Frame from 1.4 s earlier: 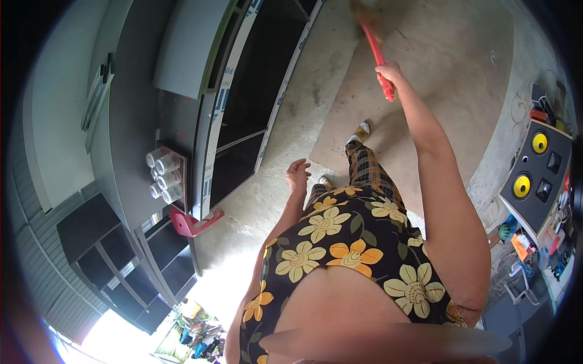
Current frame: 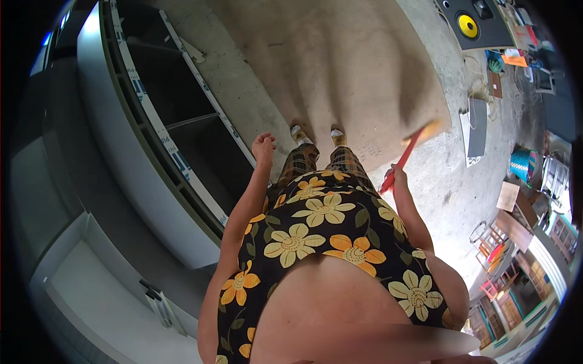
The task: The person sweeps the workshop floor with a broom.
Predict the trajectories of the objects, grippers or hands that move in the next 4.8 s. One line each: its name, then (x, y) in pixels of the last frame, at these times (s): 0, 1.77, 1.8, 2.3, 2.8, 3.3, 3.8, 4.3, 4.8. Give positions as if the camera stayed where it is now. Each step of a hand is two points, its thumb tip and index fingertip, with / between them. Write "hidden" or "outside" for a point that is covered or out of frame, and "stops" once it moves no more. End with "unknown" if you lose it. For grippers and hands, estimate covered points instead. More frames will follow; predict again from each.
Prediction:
red-handled straw broom: (408, 151) (401, 72) (397, 65) (416, 62) (462, 109) outside (463, 58) (463, 38) outside
left hand: (267, 138)/(270, 134) (321, 94)/(323, 92) (325, 91)/(326, 89) (351, 70)/(351, 71) (358, 40)/(357, 44) (351, 13)/(350, 16) (363, 5)/(363, 8) (391, 7)/(389, 8) (395, 6)/(392, 8)
right hand: (392, 163)/(390, 170) (396, 86)/(395, 90) (388, 78)/(388, 81) (429, 135)/(434, 124) (454, 110)/(454, 114) (411, 25)/(408, 24) (462, 96)/(465, 90) (456, 39)/(456, 42) (461, 21)/(457, 19)

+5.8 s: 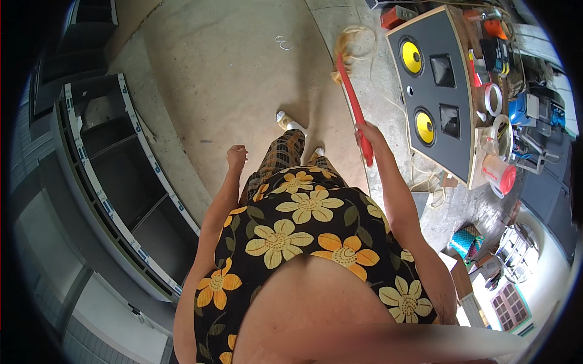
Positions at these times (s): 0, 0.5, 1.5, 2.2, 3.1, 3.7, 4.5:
red-handled straw broom: (351, 95) (341, 129) outside outside (280, 75) outside (214, 65)
left hand: (242, 149)/(244, 147) (239, 143)/(241, 140) (248, 104)/(249, 103) (263, 85)/(263, 86) (278, 104)/(277, 105) (287, 120)/(286, 120) (266, 135)/(268, 135)
right hand: (357, 124)/(358, 127) (347, 133)/(348, 142) (319, 4)/(323, 6) outside (309, 61)/(313, 59) outside (238, 46)/(242, 44)

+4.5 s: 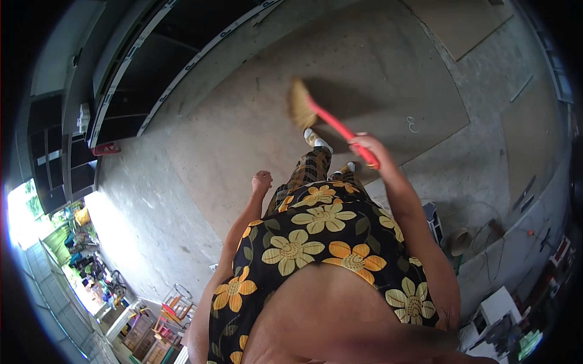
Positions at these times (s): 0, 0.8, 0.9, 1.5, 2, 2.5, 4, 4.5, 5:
red-handled straw broom: (328, 118) (262, 95) (250, 108) (371, 40) (309, 10) (209, 49) outside outside outside
left hand: (269, 175)/(270, 175) (259, 157)/(260, 157) (257, 164)/(258, 164) (255, 124)/(258, 127) (252, 104)/(254, 106) (217, 90)/(220, 93) (255, 20)/(256, 24) (269, 6)/(271, 10) outside
right hand: (349, 141)/(351, 144) (292, 126)/(291, 121) (272, 124)/(273, 124) (380, 62)/(382, 65) (327, 42)/(329, 41) (226, 54)/(229, 54) outside outside outside

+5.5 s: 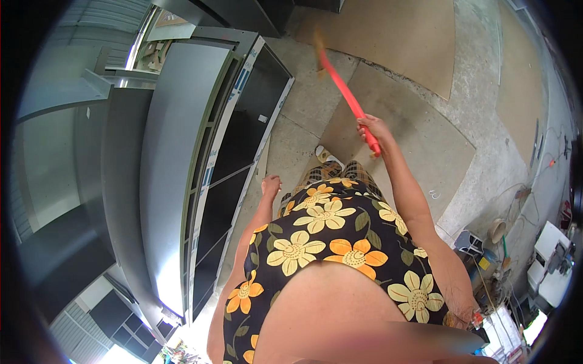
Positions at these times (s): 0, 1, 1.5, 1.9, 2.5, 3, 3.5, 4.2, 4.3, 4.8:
red-handled straw broom: (344, 90) (410, 101) (417, 62) (430, 71) (437, 83) (469, 103) (473, 114) (471, 164) (458, 169) (479, 97)
left hand: (277, 179)/(278, 177) (296, 145)/(297, 144) (321, 130)/(319, 130) (336, 107)/(335, 107) (342, 109)/(341, 109) (351, 107)/(349, 107) (391, 91)/(389, 93) (453, 145)/(440, 142) (448, 146)/(437, 145) (465, 102)/(458, 97)
right hand: (359, 120)/(361, 119) (424, 125)/(422, 126) (421, 98)/(420, 95) (432, 91)/(432, 92) (446, 112)/(444, 111) (462, 128)/(461, 125) (467, 131)/(466, 133) (450, 148)/(445, 148) (441, 147)/(437, 147) (460, 96)/(458, 97)

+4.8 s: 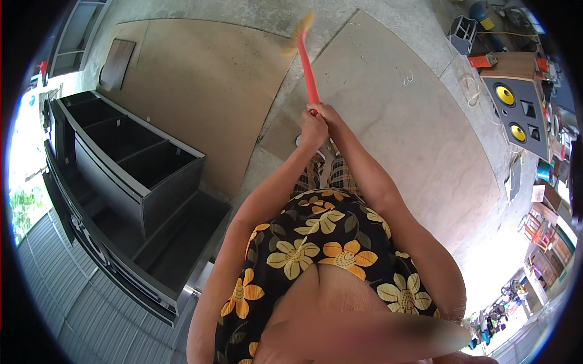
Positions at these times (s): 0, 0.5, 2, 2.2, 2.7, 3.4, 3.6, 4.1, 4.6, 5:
red-handled straw broom: (308, 73) (417, 103) (475, 88) (429, 37) outside (478, 40) (450, 4) outside outside outside
left hand: (318, 116)/(310, 115) (377, 141)/(375, 140) (401, 45)/(401, 47) (380, 25)/(380, 28) (384, 9)/(383, 11) outside/(403, 1) (410, 3)/(407, 5) outside outside outside
right hand: (307, 108)/(309, 110) (383, 131)/(386, 131) (465, 95)/(466, 99) (417, 50)/(419, 55) (440, 48)/(439, 37) (475, 42)/(476, 45) (447, 16)/(448, 18) (476, 24)/(472, 22) outside outside

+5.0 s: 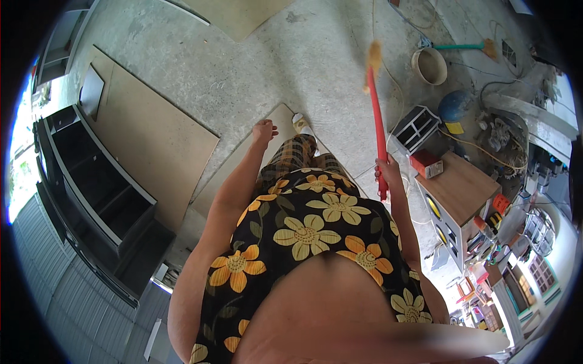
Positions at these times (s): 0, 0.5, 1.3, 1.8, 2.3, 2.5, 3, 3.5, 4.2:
red-handled straw broom: (378, 118) (305, 95) (338, 35) outside (314, 11) (307, 4) outside outside outside
left hand: (269, 122)/(272, 122) (260, 127)/(262, 126) (286, 96)/(288, 95) (311, 57)/(310, 58) (309, 66)/(308, 67) (300, 65)/(299, 66) (269, 60)/(270, 62) (246, 59)/(247, 60) (259, 74)/(262, 76)
right hand: (376, 159)/(376, 156) (329, 127)/(325, 123) (354, 58)/(354, 58) (401, 22)/(397, 19) (346, 26)/(344, 26) (356, 17)/(347, 14) outside outside outside

